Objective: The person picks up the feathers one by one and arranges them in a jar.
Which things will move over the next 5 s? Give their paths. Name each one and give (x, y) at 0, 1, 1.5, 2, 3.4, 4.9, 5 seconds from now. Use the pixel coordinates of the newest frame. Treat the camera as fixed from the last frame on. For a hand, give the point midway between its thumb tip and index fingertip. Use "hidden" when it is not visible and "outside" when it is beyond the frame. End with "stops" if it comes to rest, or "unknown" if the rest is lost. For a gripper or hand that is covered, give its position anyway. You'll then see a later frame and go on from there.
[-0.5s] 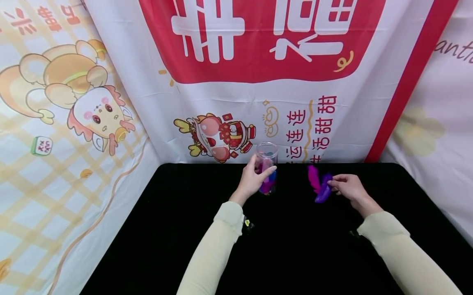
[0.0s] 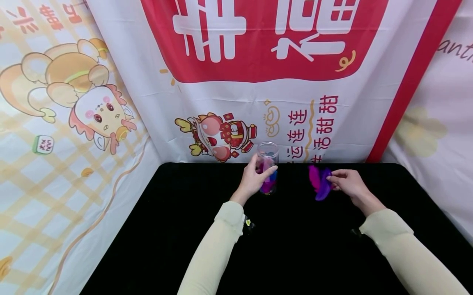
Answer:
purple feather: (324, 185) (319, 178) (317, 175) (315, 174) (314, 167) (305, 158) (305, 158)
right hand: (323, 176) (318, 169) (316, 167) (316, 166) (313, 157) (303, 149) (302, 148)

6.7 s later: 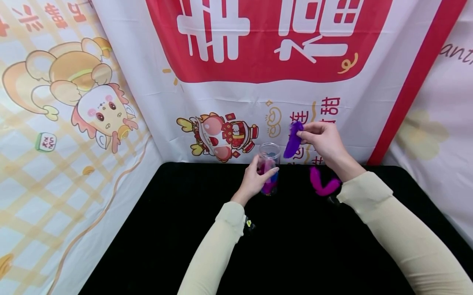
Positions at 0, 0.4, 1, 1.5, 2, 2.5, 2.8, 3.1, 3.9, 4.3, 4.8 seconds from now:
purple feather: (293, 140) (288, 134) (284, 132) (280, 136) (277, 142) (275, 145) (273, 147) (272, 148) (268, 174) stops
right hand: (293, 131) (289, 126) (285, 124) (281, 127) (276, 135) (274, 138) (273, 139) (271, 140) (272, 141) (276, 142) (289, 145)

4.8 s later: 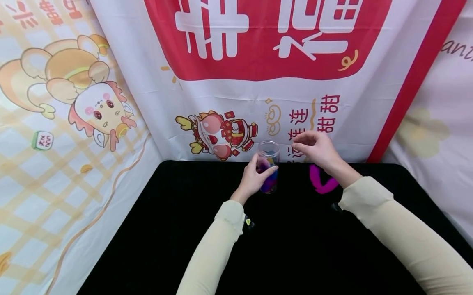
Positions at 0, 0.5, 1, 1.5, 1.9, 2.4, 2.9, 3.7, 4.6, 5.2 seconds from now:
right hand: (288, 143) (296, 148) (303, 151) (309, 155) (313, 158) (319, 163) (325, 170) (331, 174) (334, 177) (334, 178)

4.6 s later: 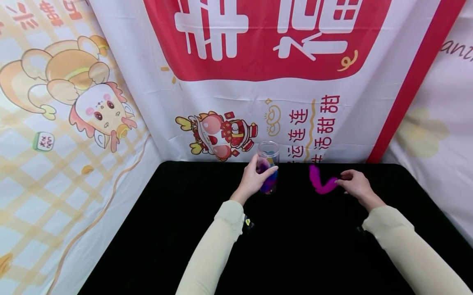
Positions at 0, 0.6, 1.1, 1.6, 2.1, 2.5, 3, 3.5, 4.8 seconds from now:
magenta feather: (329, 186) (328, 186) (327, 186) (327, 184) (327, 185) (328, 184) (329, 183) (332, 181) (334, 176)

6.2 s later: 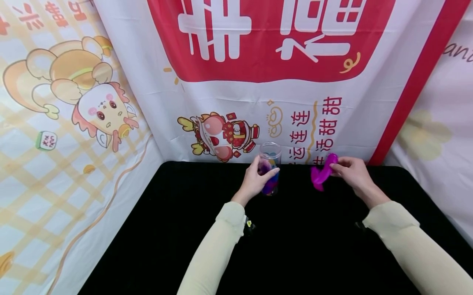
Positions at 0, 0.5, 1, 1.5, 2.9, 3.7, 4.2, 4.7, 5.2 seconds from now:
magenta feather: (327, 169) (323, 167) (321, 165) (317, 163) (308, 156) (301, 152) (298, 149) (295, 146) (293, 141)
right hand: (326, 164) (322, 161) (320, 159) (317, 157) (309, 151) (302, 147) (299, 145) (296, 141) (293, 138)

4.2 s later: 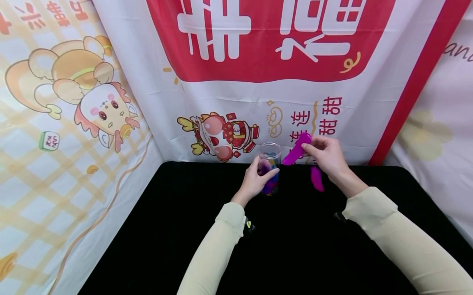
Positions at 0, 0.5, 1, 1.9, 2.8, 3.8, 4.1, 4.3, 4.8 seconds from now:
magenta feather: (298, 149) (295, 146) (293, 141) (282, 136) (274, 143) (271, 151) (267, 166) stops
right hand: (299, 145) (296, 141) (293, 138) (283, 131) (273, 137) (269, 145) (268, 146) (268, 146) (275, 146)

